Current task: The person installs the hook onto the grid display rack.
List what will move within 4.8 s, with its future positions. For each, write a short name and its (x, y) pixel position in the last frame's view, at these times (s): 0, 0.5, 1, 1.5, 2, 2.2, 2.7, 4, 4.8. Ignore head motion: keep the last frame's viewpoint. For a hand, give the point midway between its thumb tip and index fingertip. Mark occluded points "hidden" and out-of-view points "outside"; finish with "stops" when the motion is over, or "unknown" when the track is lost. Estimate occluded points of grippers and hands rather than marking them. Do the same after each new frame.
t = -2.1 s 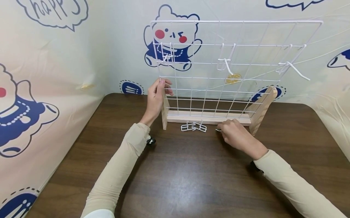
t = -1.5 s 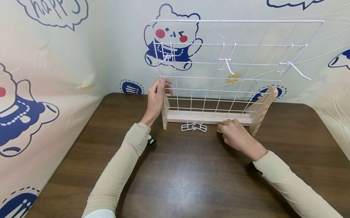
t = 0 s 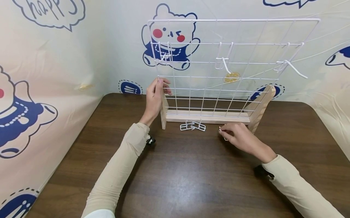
small white wire hook: (224, 133) (224, 131) (226, 130) (228, 128) (231, 127) (233, 126) (236, 121) (247, 98) (244, 100)
right hand: (215, 132) (216, 131) (218, 131) (221, 130) (224, 127) (226, 126) (230, 121) (244, 99) (238, 108)

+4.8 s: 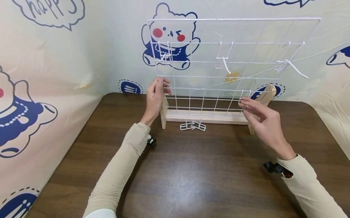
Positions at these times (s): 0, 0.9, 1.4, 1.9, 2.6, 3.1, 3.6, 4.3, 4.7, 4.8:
right hand: (238, 108) (225, 120) (214, 119) (204, 117) (194, 120) (194, 124) (193, 125) (197, 122) stops

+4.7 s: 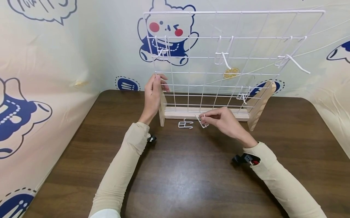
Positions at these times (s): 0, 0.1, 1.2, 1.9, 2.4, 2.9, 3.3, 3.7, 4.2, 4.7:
small white wire hook: (203, 121) (203, 121) (206, 112) (208, 107) (210, 103) (211, 98) (212, 93) (211, 91) (210, 93) (212, 93)
right hand: (196, 119) (196, 119) (199, 113) (202, 110) (205, 109) (206, 103) (206, 97) (205, 95) (204, 99) (205, 103)

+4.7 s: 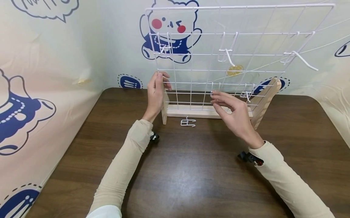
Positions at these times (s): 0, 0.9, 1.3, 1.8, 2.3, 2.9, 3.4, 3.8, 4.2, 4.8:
small white wire hook: (188, 122) (188, 122) (188, 122) (188, 122) (184, 124) (184, 129) (184, 132) (184, 131) (184, 130) (186, 128)
right hand: (208, 101) (204, 113) (193, 115) (183, 116) (180, 121) (178, 125) (178, 127) (177, 127) (177, 126) (178, 124)

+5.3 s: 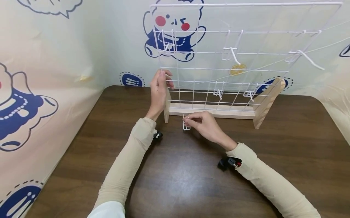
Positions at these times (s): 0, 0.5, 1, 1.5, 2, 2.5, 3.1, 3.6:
small white wire hook: (186, 123) (185, 115) (186, 108) (186, 103) (186, 97) stops
right hand: (179, 121) (176, 116) (177, 112) (179, 108) (179, 102) (178, 103) (179, 107) (186, 110)

